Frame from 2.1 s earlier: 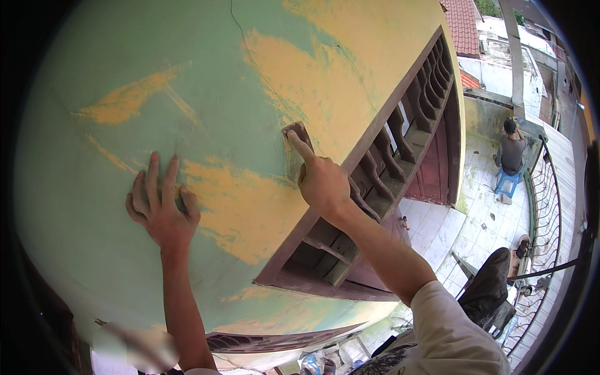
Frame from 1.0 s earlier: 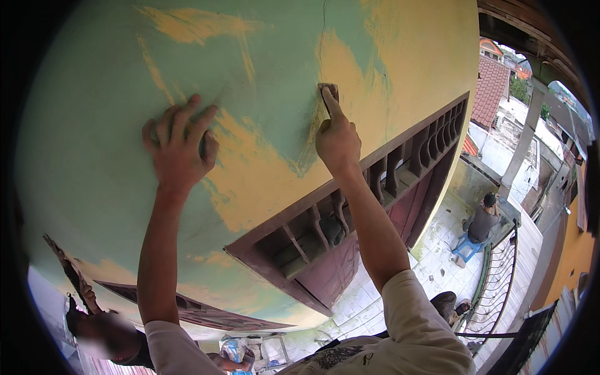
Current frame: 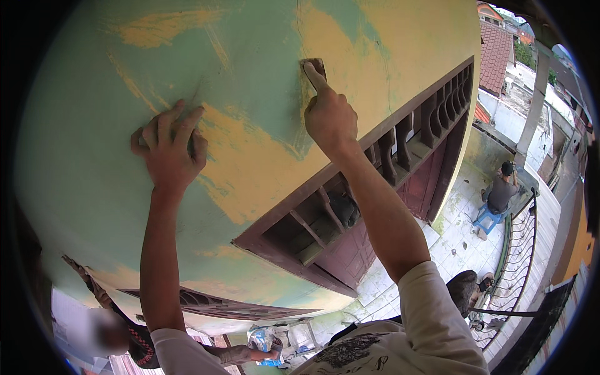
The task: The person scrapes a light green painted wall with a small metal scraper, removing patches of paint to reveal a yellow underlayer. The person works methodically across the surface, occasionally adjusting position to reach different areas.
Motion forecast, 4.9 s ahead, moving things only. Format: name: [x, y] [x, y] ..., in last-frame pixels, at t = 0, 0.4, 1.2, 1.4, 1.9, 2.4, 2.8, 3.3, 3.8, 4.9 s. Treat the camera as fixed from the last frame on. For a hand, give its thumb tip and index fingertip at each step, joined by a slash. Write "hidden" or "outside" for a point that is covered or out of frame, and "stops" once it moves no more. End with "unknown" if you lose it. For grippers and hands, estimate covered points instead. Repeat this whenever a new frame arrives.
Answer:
small metal paint scraper: [312, 80] [312, 61] [315, 66] [308, 82] [313, 3] [299, 88] [303, 99] [307, 142] [302, 115] [305, 135]
left hand: [189, 132]/[198, 108] [186, 120]/[192, 94] [189, 117]/[196, 91] [176, 120]/[184, 92] [170, 116]/[178, 87] [169, 123]/[176, 94] [169, 125]/[177, 96] [166, 123]/[174, 96] [165, 120]/[172, 91] [174, 123]/[178, 91]
right hand: [318, 109]/[311, 74] [318, 87]/[312, 53] [326, 94]/[313, 61] [319, 100]/[307, 65] [316, 47]/[307, 17] [311, 96]/[298, 62] [314, 104]/[300, 70] [312, 143]/[304, 109] [310, 133]/[303, 95] [315, 131]/[302, 97]

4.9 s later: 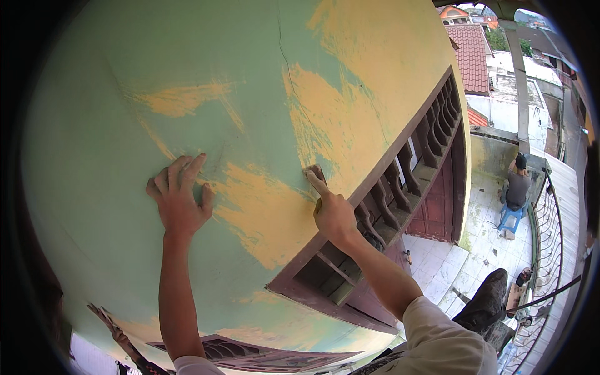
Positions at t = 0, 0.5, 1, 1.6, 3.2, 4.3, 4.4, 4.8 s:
small metal paint scraper: [316, 182] [297, 99] [301, 112] [295, 127] [313, 189] [310, 172] [294, 125] [298, 133]
right hand: [324, 177]/[307, 149] [309, 127]/[293, 99] [313, 142]/[300, 113] [308, 143]/[294, 115] [310, 195]/[304, 180] [311, 180]/[302, 162] [294, 138]/[289, 124] [298, 142]/[292, 131]

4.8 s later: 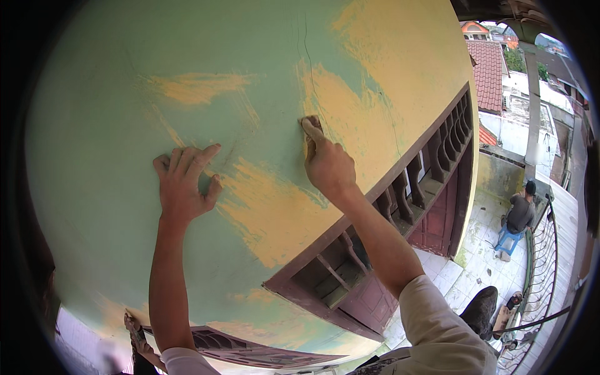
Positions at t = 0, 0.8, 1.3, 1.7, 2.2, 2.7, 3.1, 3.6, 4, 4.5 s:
small metal paint scraper: [312, 132] [325, 84] [311, 50] [319, 60] [341, 122] [326, 41] [320, 44] [334, 91] [327, 31] [332, 61]
left hand: [210, 172]/[217, 144] [229, 160]/[226, 134] [231, 156]/[225, 134] [233, 159]/[225, 137] [239, 153]/[231, 131] [234, 154]/[226, 132] [234, 155]/[227, 137] [241, 152]/[233, 135] stops
right hand: [312, 141]/[306, 129] [324, 88]/[318, 72] [315, 57]/[312, 52] [321, 70]/[318, 63] [341, 126]/[332, 111] [325, 47]/[318, 43] [319, 46]/[316, 40] [333, 82]/[323, 69] [330, 35]/[324, 30] [329, 54]/[321, 48]

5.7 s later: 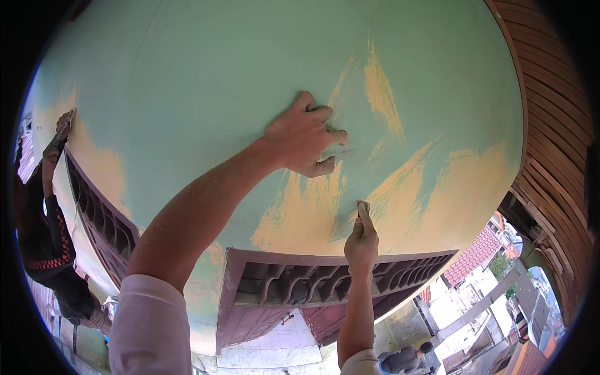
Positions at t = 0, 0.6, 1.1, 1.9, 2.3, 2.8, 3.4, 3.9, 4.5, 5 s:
small metal paint scraper: [362, 216] [372, 191] [364, 199] [371, 194] [346, 219] [342, 232] [322, 249] [342, 239] [347, 243] [358, 230]
left hand: [326, 157]/[333, 142] [311, 154]/[330, 143] [304, 158]/[322, 147] [306, 158]/[320, 148] [301, 154]/[321, 146] [307, 151]/[322, 140] [299, 144]/[316, 134] [302, 148]/[312, 134] [303, 147]/[319, 139] [300, 154]/[315, 145]
right hand: [360, 217]/[361, 205] [360, 205]/[364, 191] [359, 204]/[362, 191] [363, 204]/[367, 193] [336, 230]/[344, 215] [332, 241]/[343, 226] [322, 249]/[329, 237] [333, 244]/[344, 231] [340, 249]/[348, 236] [356, 233]/[362, 220]

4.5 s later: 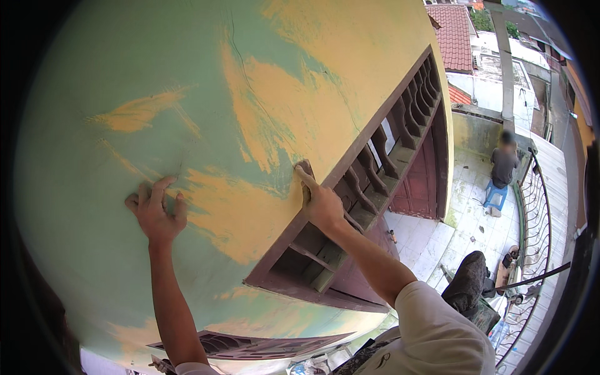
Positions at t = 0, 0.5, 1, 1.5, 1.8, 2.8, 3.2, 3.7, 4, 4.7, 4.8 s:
small metal paint scraper: [305, 176] [300, 156] [312, 165] [308, 162] [309, 164] [304, 153] [303, 147] [312, 162] [317, 168] [316, 162] [309, 138]
left hand: [175, 193]/[171, 177] [180, 198]/[175, 184] [189, 189]/[182, 177] [187, 187]/[181, 176] [186, 188]/[179, 177] [193, 190]/[184, 178] [196, 188]/[186, 176] [194, 185]/[182, 173] [192, 179]/[180, 168] [194, 180]/[181, 165] [198, 180]/[185, 165]
right hand: [305, 187]/[299, 170] [300, 162]/[293, 146] [313, 175]/[305, 159] [306, 168]/[299, 150] [310, 175]/[305, 159] [303, 166]/[303, 152] [302, 157]/[296, 143] [307, 157]/[301, 141] [311, 170]/[306, 154] [317, 171]/[310, 154] [312, 158]/[309, 140]

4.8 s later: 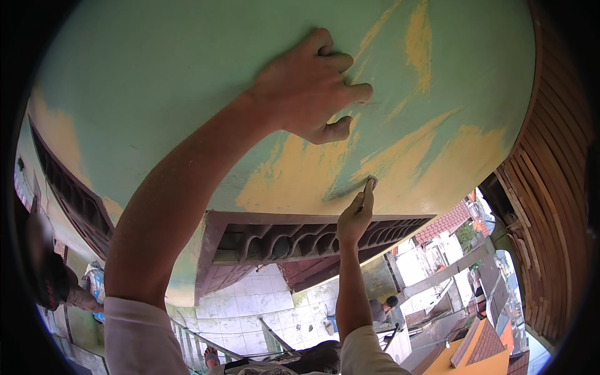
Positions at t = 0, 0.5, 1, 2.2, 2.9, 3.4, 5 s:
small metal paint scraper: [369, 188] [355, 208] [359, 203] [352, 203] [355, 199] [361, 198] [354, 193]
left hand: [336, 119]/[349, 98] [348, 120]/[352, 97] [345, 119]/[354, 97] [345, 115]/[350, 92] [332, 113]/[341, 93] [338, 115]/[345, 97] [323, 107]/[339, 96]

